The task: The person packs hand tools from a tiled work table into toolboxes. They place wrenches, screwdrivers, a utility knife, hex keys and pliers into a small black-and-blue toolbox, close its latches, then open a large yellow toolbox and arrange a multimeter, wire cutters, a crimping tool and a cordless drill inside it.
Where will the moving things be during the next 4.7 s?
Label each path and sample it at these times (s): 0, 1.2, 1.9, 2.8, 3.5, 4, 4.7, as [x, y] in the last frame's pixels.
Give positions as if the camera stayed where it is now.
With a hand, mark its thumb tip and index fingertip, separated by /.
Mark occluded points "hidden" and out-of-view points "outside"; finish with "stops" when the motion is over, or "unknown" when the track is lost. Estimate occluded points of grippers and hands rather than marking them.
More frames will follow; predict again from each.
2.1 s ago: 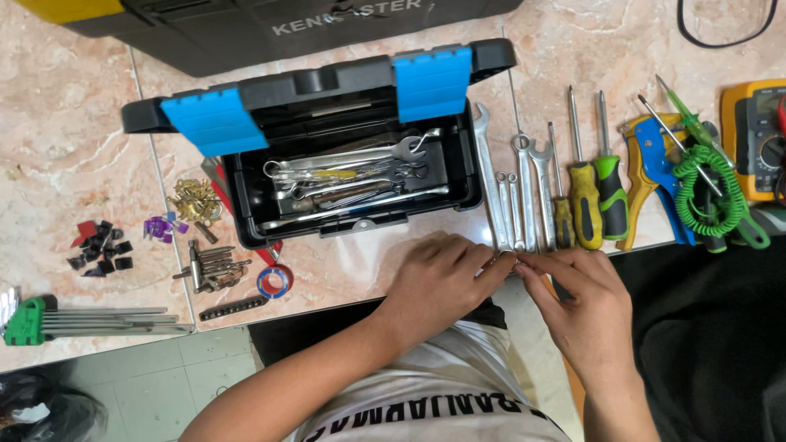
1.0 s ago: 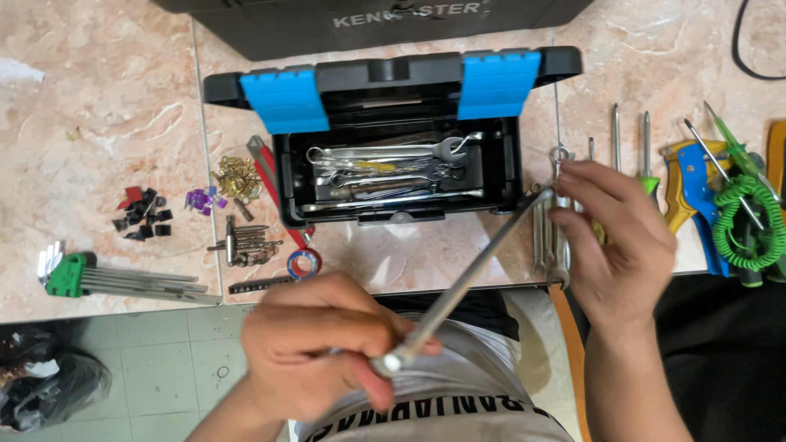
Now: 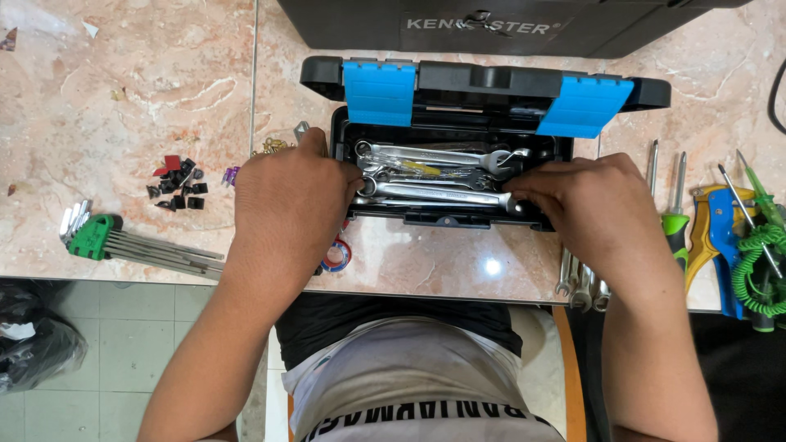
small silver combination wrench: [565, 268] [565, 268] [541, 258] [427, 180] [433, 188] stops
small silver combination wrench: [575, 270] [575, 270] [575, 270] [575, 270] [575, 270] [575, 270] [545, 276]
left hand: [352, 190]/[344, 191] [542, 300]/[579, 282] [514, 303]/[527, 293] [378, 177]/[370, 174] [433, 227]/[430, 223] [540, 294]/[574, 274] [497, 308]/[516, 299]
right hand: [522, 191]/[516, 183] [592, 291]/[599, 270] [564, 268]/[560, 235] [481, 181]/[477, 173] [620, 204]/[629, 187] [615, 278]/[622, 256] [567, 271]/[561, 245]

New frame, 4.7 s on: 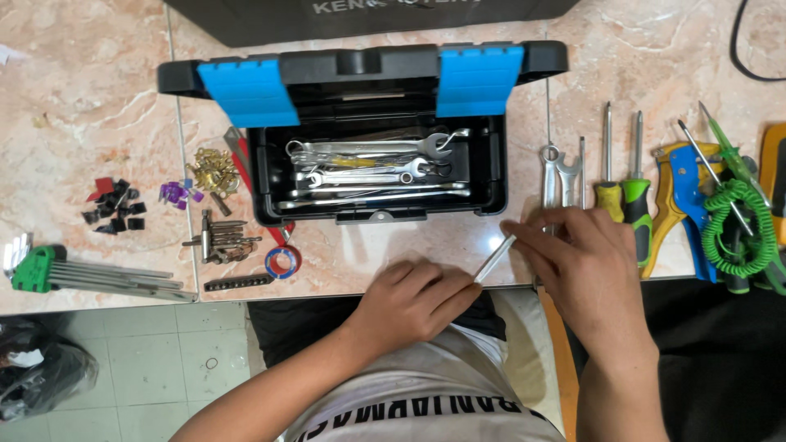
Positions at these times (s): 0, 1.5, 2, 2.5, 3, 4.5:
small silver combination wrench: [495, 258] [369, 179] stops
medium silver combination wrench: [550, 196] [550, 196] [550, 196] [542, 209] [500, 259] [368, 149]
left hand: [455, 295]/[472, 284] [331, 174]/[316, 174] [516, 294]/[551, 271] [527, 283]/[529, 280] [472, 322]/[470, 301] [274, 139]/[275, 159]
right hand: [520, 249]/[510, 224] [440, 173]/[445, 158] [572, 251]/[578, 233] [579, 243]/[585, 232] [535, 242]/[544, 210] [443, 133]/[457, 122]

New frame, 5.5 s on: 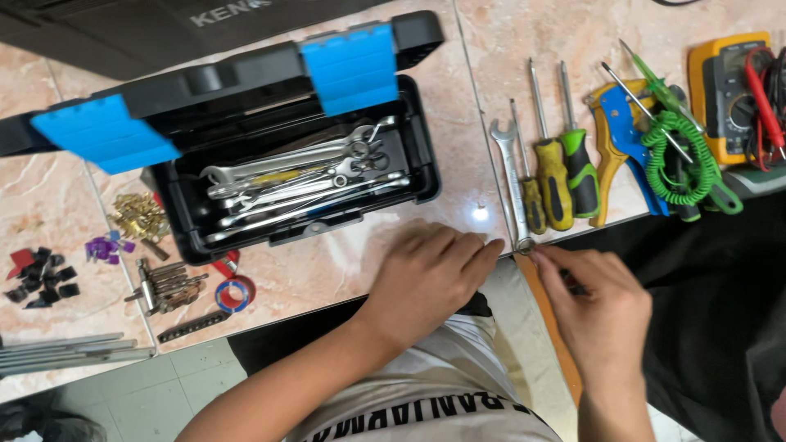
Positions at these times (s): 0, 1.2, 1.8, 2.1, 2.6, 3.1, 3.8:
medium silver combination wrench: [513, 187] [381, 290] [294, 157] [299, 158] [303, 158] [294, 155] [302, 158]
left hand: [475, 268]/[493, 244] [308, 304]/[307, 286] [219, 196]/[191, 170] [218, 185]/[204, 172] [201, 188]/[214, 197] [196, 193]/[209, 174] [504, 262]/[533, 220]
right hand: [537, 258]/[545, 246] [451, 293]/[443, 267] [358, 153]/[362, 128] [358, 161]/[353, 135] [354, 161]/[357, 139] [370, 162]/[369, 152] [559, 250]/[569, 226]

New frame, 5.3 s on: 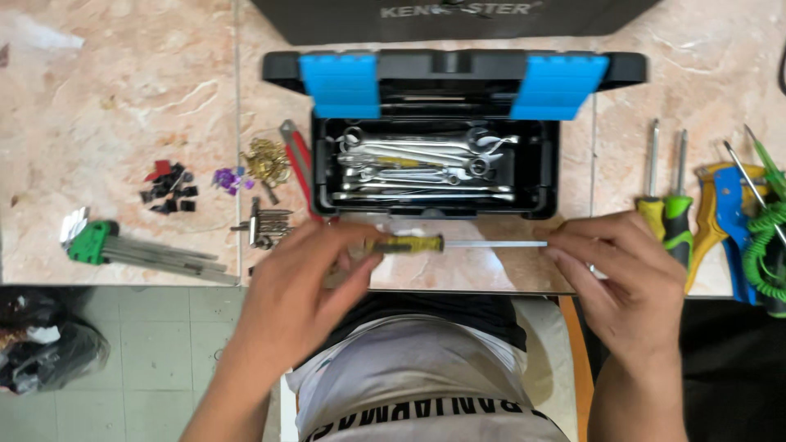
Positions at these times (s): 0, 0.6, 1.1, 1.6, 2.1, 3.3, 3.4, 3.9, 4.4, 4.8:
small yellow-and-black screwdriver: [442, 244] [396, 162] [393, 164] [398, 156] stops
large yellow-and-black screwdriver: [650, 207] [650, 207] [650, 207] [650, 207] [650, 207] [485, 279] [469, 258] [410, 178] [415, 177] [417, 184]
left hand: [369, 264]/[369, 239] [335, 168]/[335, 153] [344, 181]/[335, 148] [539, 281]/[563, 264] [617, 288]/[660, 245] [424, 292]/[424, 262] [402, 276]/[404, 243] [349, 192]/[344, 159] [349, 185]/[343, 155] [351, 194]/[346, 164]
right hand: [548, 246]/[548, 225] [474, 167]/[478, 150] [495, 168]/[500, 148] [679, 268]/[687, 253] [636, 298]/[652, 273] [592, 266]/[596, 250] [575, 251]/[580, 238] [516, 195]/[512, 179] [499, 184]/[505, 169] [509, 195]/[497, 187]

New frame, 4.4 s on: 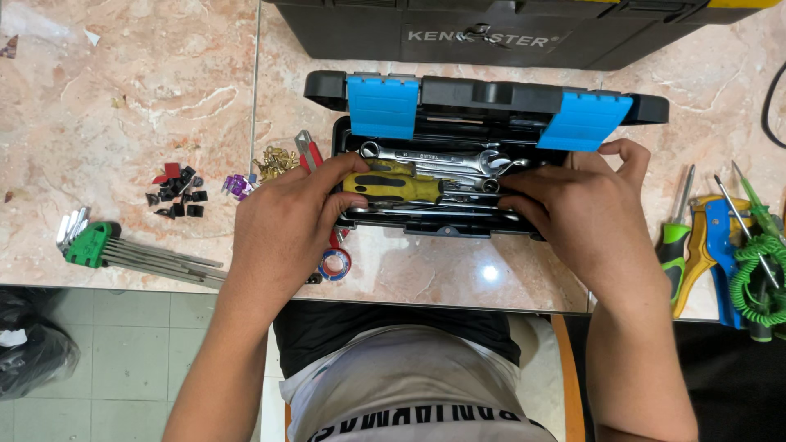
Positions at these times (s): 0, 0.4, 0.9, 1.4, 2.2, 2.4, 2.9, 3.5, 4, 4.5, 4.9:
green-and-black screwdriver: [673, 241] [673, 241] [673, 241] [673, 241] [673, 241] [673, 241] [681, 226] [666, 225] [500, 186] [442, 145] [436, 148]
left hand: [365, 195]/[360, 165] [367, 204]/[363, 175] [360, 196]/[362, 180] [355, 198]/[355, 180] [405, 220]/[405, 202] [505, 287]/[519, 271] [700, 170]/[693, 176] [662, 158]/[657, 161] [400, 179]/[408, 163] [346, 151]/[361, 132] [351, 149]/[356, 137]
right hand: [508, 200]/[514, 186] [517, 212]/[506, 203] [507, 209]/[506, 203] [510, 202]/[508, 192] [671, 275]/[702, 270] [681, 279]/[717, 276] [667, 282]/[702, 274] [675, 281]/[709, 271] [562, 220]/[585, 184] [494, 173]/[508, 143] [481, 174]/[497, 138]

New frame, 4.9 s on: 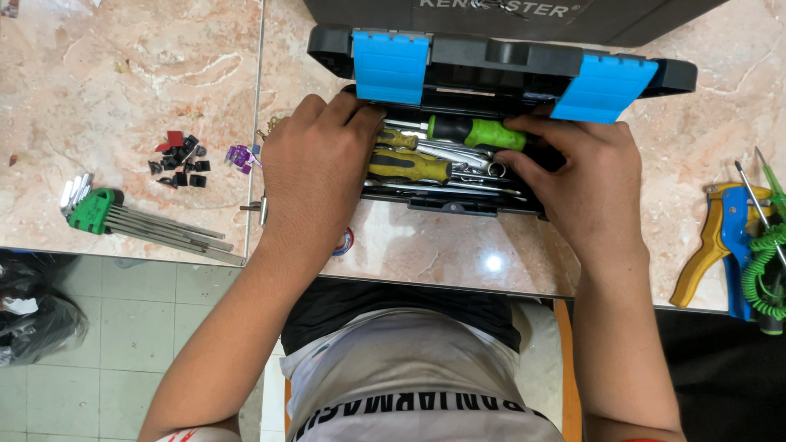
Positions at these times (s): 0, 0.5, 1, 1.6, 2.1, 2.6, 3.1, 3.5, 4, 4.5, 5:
green-and-black screwdriver: [452, 129] [451, 128] [469, 118] stops
green circuit tester with coiled cord: [769, 243] [769, 243] [769, 243] [769, 243] outside outside outside outside outside stops
long green-handled screwdriver: [779, 252] [779, 252] [779, 252] [779, 252] [779, 252] [779, 252] [779, 252] [779, 252] [779, 252] outside outside
left hand: [364, 129]/[370, 115] [375, 135]/[366, 126] [518, 240]/[522, 218] [695, 293]/[705, 269] [705, 298]/[714, 273] [684, 287]/[691, 260] [676, 283]/[681, 256] [670, 280]/[677, 254] [678, 284]/[673, 259] [719, 269]/outside [775, 271]/outside
right hand: [499, 157]/[517, 118] [510, 160]/[525, 123] outside outside outside outside outside outside [778, 304]/outside outside outside

